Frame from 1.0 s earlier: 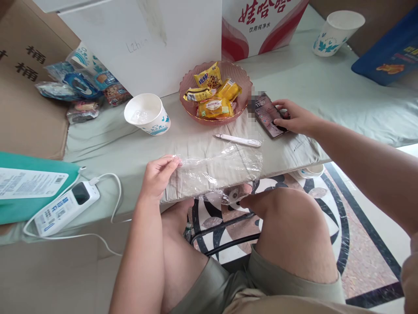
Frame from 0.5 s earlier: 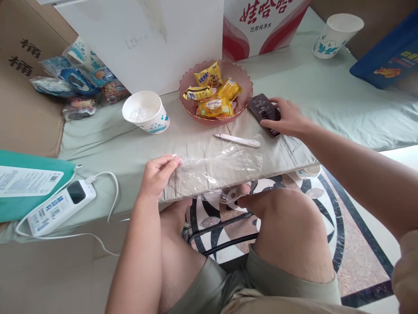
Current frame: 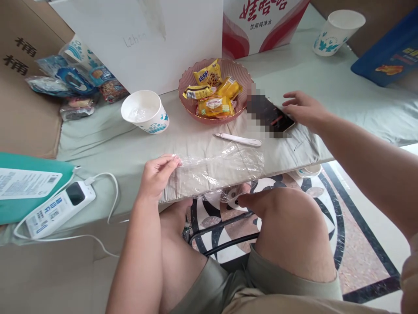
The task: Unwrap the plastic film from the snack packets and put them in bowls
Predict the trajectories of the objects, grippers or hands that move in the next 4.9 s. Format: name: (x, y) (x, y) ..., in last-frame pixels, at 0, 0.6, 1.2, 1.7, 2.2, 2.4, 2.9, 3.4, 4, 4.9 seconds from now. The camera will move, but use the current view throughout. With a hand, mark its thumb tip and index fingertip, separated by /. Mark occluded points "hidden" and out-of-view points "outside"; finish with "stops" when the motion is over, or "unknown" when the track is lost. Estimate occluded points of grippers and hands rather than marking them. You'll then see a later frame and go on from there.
clear plastic film: (216, 171) (215, 170) (215, 170) (198, 168) (192, 191) (197, 175) (203, 168) (206, 172) (186, 179) (205, 161)
left hand: (178, 161)/(181, 166) (180, 161)/(182, 165) (179, 161)/(182, 164) (160, 150)/(156, 159) (144, 183)/(151, 168) (157, 171)/(152, 163) (165, 160)/(164, 158) (156, 168)/(153, 169) (99, 172)/(129, 176) (168, 168)/(165, 160)

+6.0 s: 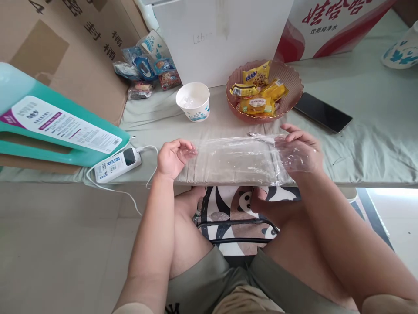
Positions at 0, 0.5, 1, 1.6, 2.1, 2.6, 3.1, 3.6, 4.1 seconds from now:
clear plastic film: (242, 159) (230, 160) (228, 187) (231, 147) (231, 151) (232, 164) (234, 155) (229, 159) (178, 115)
left hand: (182, 140)/(185, 148) (194, 155)/(193, 137) (202, 167)/(208, 141) (228, 156)/(228, 151) (215, 157)/(216, 157) (221, 156)/(217, 153) (225, 156)/(226, 151) (220, 161)/(215, 150) (176, 116)/(164, 112)
right hand: (285, 140)/(286, 144) (273, 152)/(270, 140) (231, 184)/(232, 182) (240, 155)/(238, 155) (248, 153)/(243, 156) (242, 158)/(245, 145) (246, 154)/(243, 149) (241, 166)/(241, 152) (247, 151)/(248, 150)

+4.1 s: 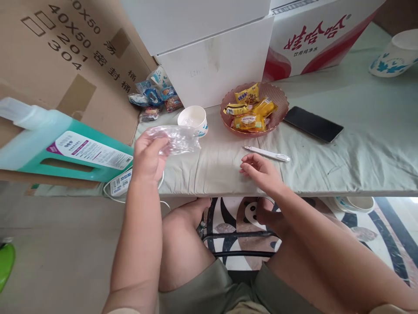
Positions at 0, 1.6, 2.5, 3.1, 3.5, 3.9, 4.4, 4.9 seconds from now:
white utility knife: (268, 154) (268, 154) (268, 154) (258, 152) (237, 159) (226, 165) (241, 168) (262, 153)
red snack packet: (173, 104) hidden hidden (210, 158) (210, 160) (217, 161) stops
clear plastic film: hidden hidden hidden (212, 157) (212, 161) (219, 161) stops
left hand: (174, 141)/(165, 138) (180, 96)/(182, 95) unknown
right hand: (240, 165)/(242, 163) (238, 162)/(238, 165) (236, 166)/(235, 171) (261, 156)/(259, 151) (242, 163)/(237, 158) (234, 169)/(229, 164) (246, 170)/(241, 166) (268, 157)/(266, 152)

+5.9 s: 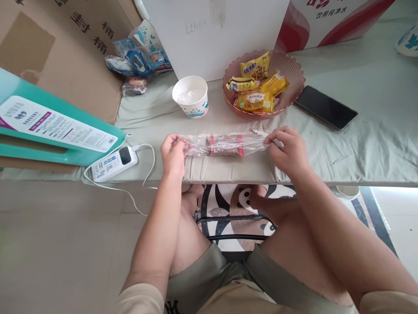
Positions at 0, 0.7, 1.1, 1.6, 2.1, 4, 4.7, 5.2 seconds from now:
red snack packet: (225, 145) (227, 152) (227, 155) (230, 160) (226, 164) (313, 90) (261, 75) (261, 75)
clear plastic film: (222, 143) (223, 153) (218, 162) (222, 166) (213, 170) (211, 141) (219, 173) (224, 160)
left hand: (184, 142)/(181, 138) (202, 152)/(205, 153) (198, 148)/(199, 153) (219, 171)/(207, 168) (214, 149)/(218, 155) (182, 152)/(175, 131) (189, 172)/(206, 155) (187, 134)/(186, 136)
right hand: (271, 144)/(264, 145) (251, 154)/(246, 155) (246, 160)/(239, 162) (244, 167)/(249, 170) (235, 169)/(227, 150) (283, 103)/(311, 62) (235, 146)/(241, 144) (269, 133)/(277, 137)

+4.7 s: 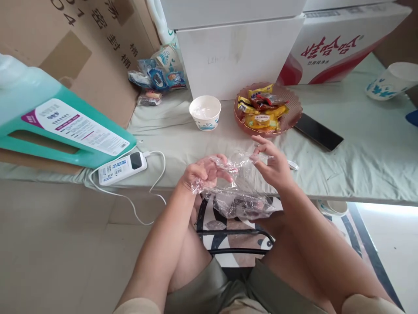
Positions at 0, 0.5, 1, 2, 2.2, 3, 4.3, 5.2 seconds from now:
clear plastic film: (234, 181) (237, 170) (230, 167) (247, 170) (244, 167) (247, 170) (241, 164) (240, 181)
left hand: (208, 179)/(224, 165) (205, 145)/(203, 147) (187, 130)/(187, 140) (215, 160)/(209, 154) (213, 155)/(205, 155) (193, 146)/(193, 150) (217, 148)/(230, 151) (224, 156)/(226, 166)
right hand: (249, 159)/(253, 157) (278, 150)/(285, 153) (275, 143)/(272, 153) (288, 150)/(285, 149) (279, 151)/(279, 148) (286, 155)/(286, 157) (247, 170)/(250, 169) (262, 160)/(254, 171)

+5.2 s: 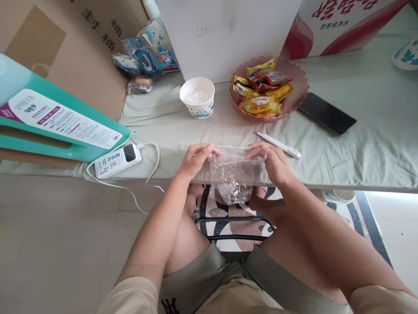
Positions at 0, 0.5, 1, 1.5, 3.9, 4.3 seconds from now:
clear plastic film: (233, 171) (229, 162) (232, 153) (234, 161) hidden hidden
blue snack packet in film: (126, 63) (126, 63) (126, 63) (126, 63) (123, 59) (144, 63)
left hand: (215, 146)/(219, 155) (216, 151)/(212, 147) (227, 153)/(225, 150) (219, 154)/(216, 156) (157, 78)/(144, 61) (156, 72)/(136, 63)
right hand: (256, 148)/(248, 160) (243, 160)/(243, 150) (243, 155)/(244, 154) (252, 150)/(251, 153) (226, 160)/(226, 165) (237, 158)/(236, 161)

